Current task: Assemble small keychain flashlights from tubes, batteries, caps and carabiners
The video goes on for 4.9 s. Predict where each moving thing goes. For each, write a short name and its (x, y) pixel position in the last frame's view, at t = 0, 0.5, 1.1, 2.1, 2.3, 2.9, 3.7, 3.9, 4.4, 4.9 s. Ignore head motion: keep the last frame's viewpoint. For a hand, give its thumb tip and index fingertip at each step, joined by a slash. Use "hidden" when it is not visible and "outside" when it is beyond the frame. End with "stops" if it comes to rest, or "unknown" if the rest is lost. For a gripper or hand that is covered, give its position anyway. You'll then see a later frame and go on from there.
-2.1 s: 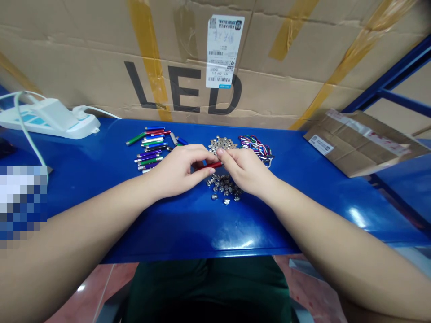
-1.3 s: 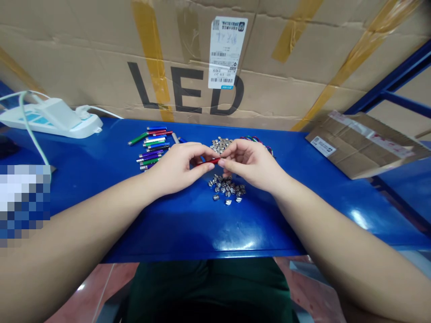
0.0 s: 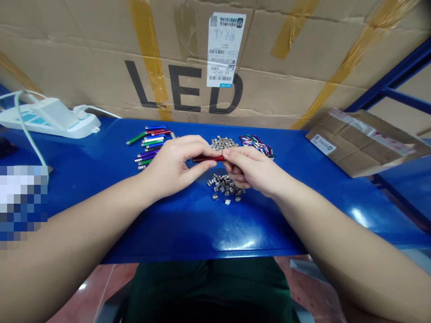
red flashlight tube: (210, 159) (212, 160) (207, 162) (203, 161) (205, 159) (208, 159) (206, 160) (207, 159) (205, 156) (202, 154)
left hand: (215, 162)/(222, 159) (215, 161)/(221, 160) (217, 165)/(221, 159) (219, 162)/(210, 170) (218, 153)/(206, 171) (216, 162)/(206, 169) (217, 160)/(206, 171) (217, 161)/(207, 170) (215, 157)/(206, 165) (213, 154)/(206, 161)
right hand: (217, 149)/(231, 169) (219, 162)/(228, 173) (217, 158)/(234, 174) (215, 153)/(237, 168) (217, 156)/(233, 173) (214, 154)/(240, 168) (217, 156)/(234, 174) (216, 156)/(237, 172) (222, 151)/(222, 159) (220, 153)/(216, 144)

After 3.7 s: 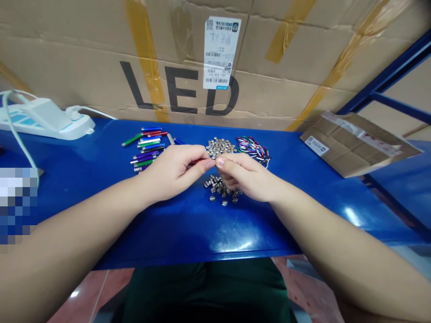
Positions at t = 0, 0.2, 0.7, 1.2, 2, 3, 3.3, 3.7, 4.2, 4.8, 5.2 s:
red flashlight tube: (203, 161) (203, 161) (202, 157) (199, 155) (175, 141) (187, 152) (196, 161) (195, 150) (195, 154) (196, 158) (191, 156)
red carabiner: hidden hidden hidden hidden hidden hidden hidden hidden (266, 150) (264, 132) (256, 144)
left hand: (214, 162)/(203, 173) (214, 163)/(204, 171) (212, 159)/(203, 167) (210, 156)/(203, 162) (187, 140)/(180, 147) (194, 153)/(193, 154) (203, 164)/(209, 161) (193, 152)/(208, 141) (193, 155)/(207, 150) (192, 157)/(206, 157) (195, 156)/(202, 154)
right hand: (214, 158)/(231, 175) (213, 157)/(234, 173) (219, 152)/(218, 161) (217, 155)/(213, 146) (219, 157)/(215, 153) (217, 160)/(210, 152) (210, 167)/(210, 166) (258, 149)/(253, 147) (266, 154)/(265, 151) (261, 133)/(262, 128) (254, 145)/(255, 145)

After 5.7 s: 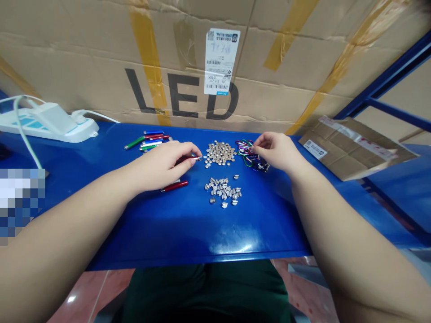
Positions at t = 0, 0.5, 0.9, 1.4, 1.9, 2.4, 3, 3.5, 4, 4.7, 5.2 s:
red flashlight tube: (191, 159) (190, 158) (195, 157) (197, 164) (197, 167) (197, 174) (202, 165) (204, 165) (198, 160) (273, 150) (288, 162)
red carabiner: (255, 147) (254, 148) (239, 150) (218, 165) (216, 171) (214, 171) (216, 160) (217, 158) (215, 155) (287, 122) (276, 153)
left hand: (196, 161)/(201, 158) (197, 161)/(200, 158) (196, 161)/(206, 152) (212, 168)/(205, 167) (208, 169)/(207, 172) (205, 173)/(199, 179) (206, 170)/(206, 163) (209, 170)/(211, 162) (205, 164)/(213, 152) (206, 174)/(210, 171) (197, 172)/(199, 172)
right hand: (255, 149)/(255, 149) (253, 150)/(255, 150) (236, 150)/(241, 147) (215, 172)/(220, 165) (214, 178)/(221, 173) (216, 176)/(223, 173) (220, 164)/(227, 166) (220, 161)/(226, 165) (222, 160)/(225, 157) (278, 127)/(286, 121) (274, 157)/(274, 154)

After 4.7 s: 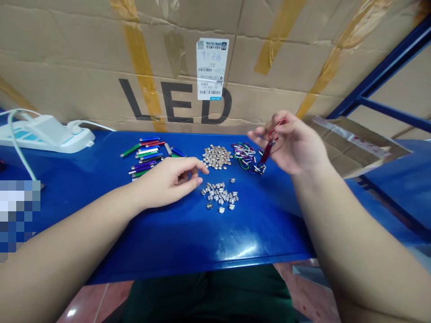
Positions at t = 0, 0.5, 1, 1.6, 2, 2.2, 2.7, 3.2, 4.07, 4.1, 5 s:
red flashlight tube: (266, 153) (284, 164) (275, 167) stops
red carabiner: (277, 126) (272, 155) stops
left hand: (201, 180)/(206, 176) (192, 178)/(194, 177) (167, 162)/(167, 159) (166, 143)/(160, 156) (171, 153)/(168, 156) (163, 157)/(165, 152) (176, 163)/(180, 156) (175, 162)/(182, 158) (172, 158)/(177, 155) (172, 158)/(176, 155) (176, 149)/(174, 136)
right hand: (269, 131)/(277, 125) (270, 159)/(270, 156) (271, 149)/(276, 150) (282, 136)/(284, 145) (280, 138)/(281, 144) (286, 135)/(286, 140) (270, 143)/(271, 143) (264, 147)/(264, 146) (261, 150)/(261, 148) stops

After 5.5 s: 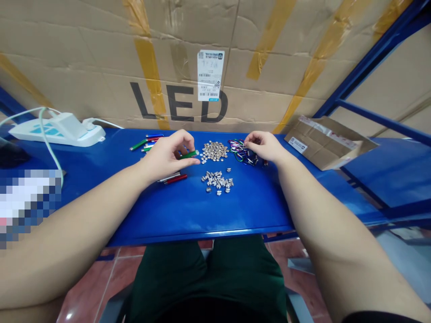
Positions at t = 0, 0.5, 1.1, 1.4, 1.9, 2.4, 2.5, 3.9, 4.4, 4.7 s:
green flashlight tube: (189, 155) (189, 159) (192, 159) (196, 161) (197, 161) (200, 162) (199, 162) (199, 155) (201, 161) (201, 159)
left hand: (199, 161)/(190, 149) (200, 164)/(197, 159) (206, 165)/(203, 162) (208, 166)/(205, 163) (209, 165)/(204, 162) (203, 165)/(204, 163) (203, 165)/(204, 162) (201, 158)/(210, 158) (197, 160)/(210, 162) (197, 163)/(211, 161)
right hand: (245, 144)/(245, 145) (222, 161)/(219, 162) (215, 155)/(216, 156) (207, 158)/(209, 159) (207, 162)/(209, 161) (222, 157)/(220, 158) (223, 158)/(220, 159) (205, 163)/(204, 156) (202, 168)/(204, 160) (201, 171)/(202, 162)

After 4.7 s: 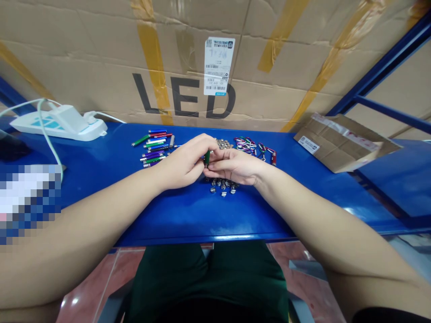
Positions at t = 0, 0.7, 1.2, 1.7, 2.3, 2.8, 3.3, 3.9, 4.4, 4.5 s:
green flashlight tube: (207, 158) (207, 152) (197, 159) (193, 151) hidden hidden (195, 153) (195, 151) (197, 155) (197, 155)
red flashlight tube: hidden hidden (179, 178) (179, 178) (179, 182) (179, 186) (187, 185) stops
silver button battery: hidden hidden hidden (200, 171) (201, 170) (203, 169) (213, 156) stops
left hand: (201, 162)/(217, 160) (210, 160)/(217, 146) (202, 165)/(204, 160) (201, 158)/(201, 155) (199, 170)/(201, 171) (201, 170)/(205, 170) (215, 157)/(212, 156) (217, 156)/(207, 155) (219, 160)/(210, 157) (218, 160)/(211, 156)
right hand: (206, 170)/(207, 160) (204, 175)/(203, 168) (212, 167)/(211, 158) (213, 168)/(210, 160) (215, 162)/(212, 162) (215, 162)/(212, 163) (213, 161)/(214, 158) stops

